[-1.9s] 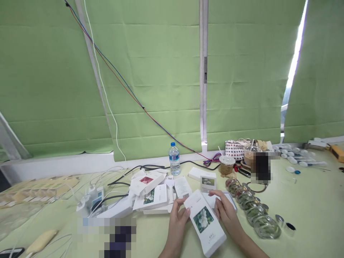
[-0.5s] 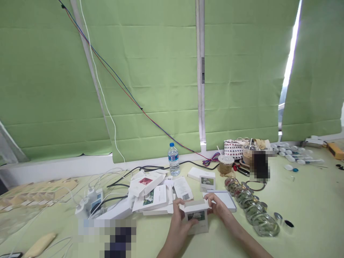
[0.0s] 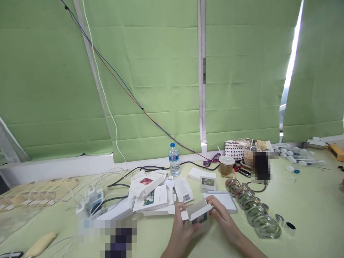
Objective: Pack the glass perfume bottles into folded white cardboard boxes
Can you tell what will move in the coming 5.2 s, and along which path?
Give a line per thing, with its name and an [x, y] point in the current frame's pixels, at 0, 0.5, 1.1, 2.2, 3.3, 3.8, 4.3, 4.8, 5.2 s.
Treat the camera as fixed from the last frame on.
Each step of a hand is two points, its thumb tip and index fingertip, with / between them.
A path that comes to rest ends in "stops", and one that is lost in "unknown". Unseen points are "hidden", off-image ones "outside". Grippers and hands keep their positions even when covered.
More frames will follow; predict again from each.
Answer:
white perfume box with green flower picture: [198, 219] [200, 222] [196, 216] [195, 213] [190, 219] stops
white cardboard box liner: [223, 202] [223, 202] [223, 202] [216, 201] [236, 195] [208, 229] [217, 236] [219, 237] [226, 248]
left hand: [201, 221]/[187, 212] [197, 225]/[195, 212] [203, 226]/[191, 200] [195, 216]/[180, 194] unknown
right hand: [214, 208]/[210, 214] [209, 208]/[205, 213] [211, 237]/[203, 211] [215, 209]/[214, 195] [226, 198]/[235, 186] unknown

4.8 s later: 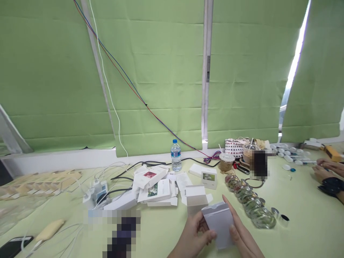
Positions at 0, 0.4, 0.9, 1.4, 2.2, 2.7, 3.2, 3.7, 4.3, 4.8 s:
white perfume box with green flower picture: [197, 201] [197, 201] [197, 201] [198, 212] [204, 214] [202, 211] [203, 209] [203, 207] [175, 200] [174, 207]
white cardboard box liner: [219, 224] [226, 232] [224, 198] [201, 191] [206, 194] [202, 202] [202, 203] [202, 203] hidden hidden
left hand: [218, 233]/[218, 217] [218, 238]/[223, 219] [184, 204]/[178, 195] [194, 214]/[187, 189] [197, 219]/[193, 191] [196, 217]/[199, 204] [198, 214]/[200, 200] [198, 215]/[201, 205] [178, 194]/[180, 189] [175, 197]/[179, 198]
right hand: [231, 221]/[224, 198] [232, 215]/[223, 206] [238, 191]/[233, 194] [209, 183]/[204, 181] [212, 188]/[206, 187] [212, 204]/[206, 203] [212, 206]/[207, 208] [209, 204]/[205, 210] [231, 203]/[229, 194] [225, 208]/[224, 200]

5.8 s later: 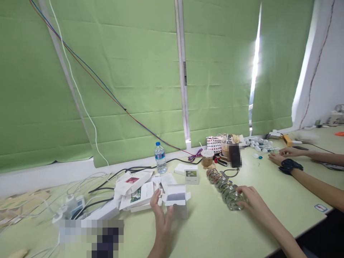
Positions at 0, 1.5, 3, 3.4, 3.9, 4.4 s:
round greenish glass perfume bottle: [235, 201] [222, 209] [208, 219] [207, 217] stops
round greenish glass perfume bottle: [230, 193] [243, 204] [232, 196] stops
silver perfume cap: [249, 201] [249, 201] [249, 201] [247, 206] [234, 217] [231, 221]
left hand: [168, 204]/[160, 191] [215, 215]/[217, 208] [202, 227]/[202, 207] [202, 225]/[201, 208] stops
right hand: [240, 201]/[237, 195] [248, 201]/[241, 198] [247, 196]/[251, 192] [246, 208]/[246, 205] [239, 214]/[232, 209] [230, 223]/[226, 222]

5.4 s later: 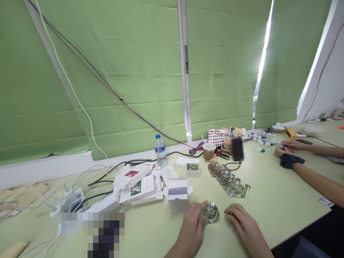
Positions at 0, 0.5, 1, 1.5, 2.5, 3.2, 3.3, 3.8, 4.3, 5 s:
silver perfume cap: hidden hidden [240, 211] [240, 211] [240, 211] [240, 211] [240, 211] [240, 211] [240, 211] [219, 203]
left hand: [204, 215]/[209, 204] [207, 219]/[211, 204] [206, 220]/[210, 204] [206, 220]/[210, 207] [205, 222]/[209, 209] [204, 225]/[209, 209] stops
right hand: [227, 213]/[225, 218] [217, 199]/[215, 199] [212, 203]/[210, 201] [213, 206]/[210, 204] [214, 208]/[209, 207] [214, 209]/[211, 208] [214, 209]/[210, 208] [212, 211]/[209, 211] [214, 209]/[211, 202] [223, 205]/[221, 198]

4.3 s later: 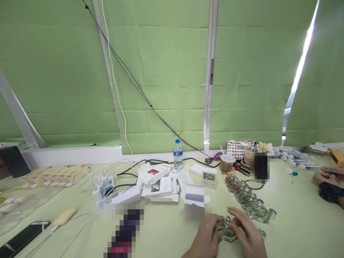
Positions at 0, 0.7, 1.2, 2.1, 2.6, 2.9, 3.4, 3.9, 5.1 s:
white perfume box with green flower picture: [195, 203] [195, 203] [195, 203] [195, 203] [200, 210] [200, 211] [198, 211] [196, 211] [197, 206]
white cardboard box liner: [195, 198] [195, 198] [195, 198] [195, 198] [200, 206] [200, 208] [197, 211] [194, 211] [196, 201]
round greenish glass perfume bottle: [227, 230] [228, 229] [228, 230] [226, 211] [200, 198] [200, 204] [197, 207] [195, 207] hidden
silver perfume cap: [262, 234] [239, 218] hidden hidden hidden hidden hidden hidden hidden
left hand: [218, 238]/[225, 222] [220, 238]/[225, 222] [221, 240]/[227, 223] [183, 206]/[172, 193] [193, 216]/[190, 197] [190, 219]/[191, 199] [191, 216]/[191, 201] [192, 214]/[191, 200] [194, 212]/[184, 196]
right hand: [232, 222]/[229, 214] [243, 221]/[240, 213] [233, 223]/[226, 217] [236, 215]/[231, 202] [211, 200]/[204, 192] [211, 205]/[202, 199] [207, 205]/[199, 203] [205, 205]/[196, 200] [204, 197]/[200, 197]

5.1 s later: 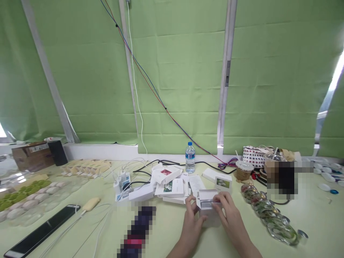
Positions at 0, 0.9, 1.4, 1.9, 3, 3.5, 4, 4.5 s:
left hand: [206, 216]/[197, 199] [205, 216]/[202, 205] [204, 209]/[203, 201] [204, 210]/[200, 204] [199, 210]/[205, 208] [198, 209]/[205, 209] [199, 209]/[207, 210] [204, 210]/[202, 199]
right hand: [217, 202]/[213, 202] [217, 194]/[219, 187] [215, 202]/[208, 199] [214, 201]/[206, 200] [215, 200]/[206, 197] [216, 200]/[206, 198] [215, 202]/[205, 197] [215, 203]/[206, 201]

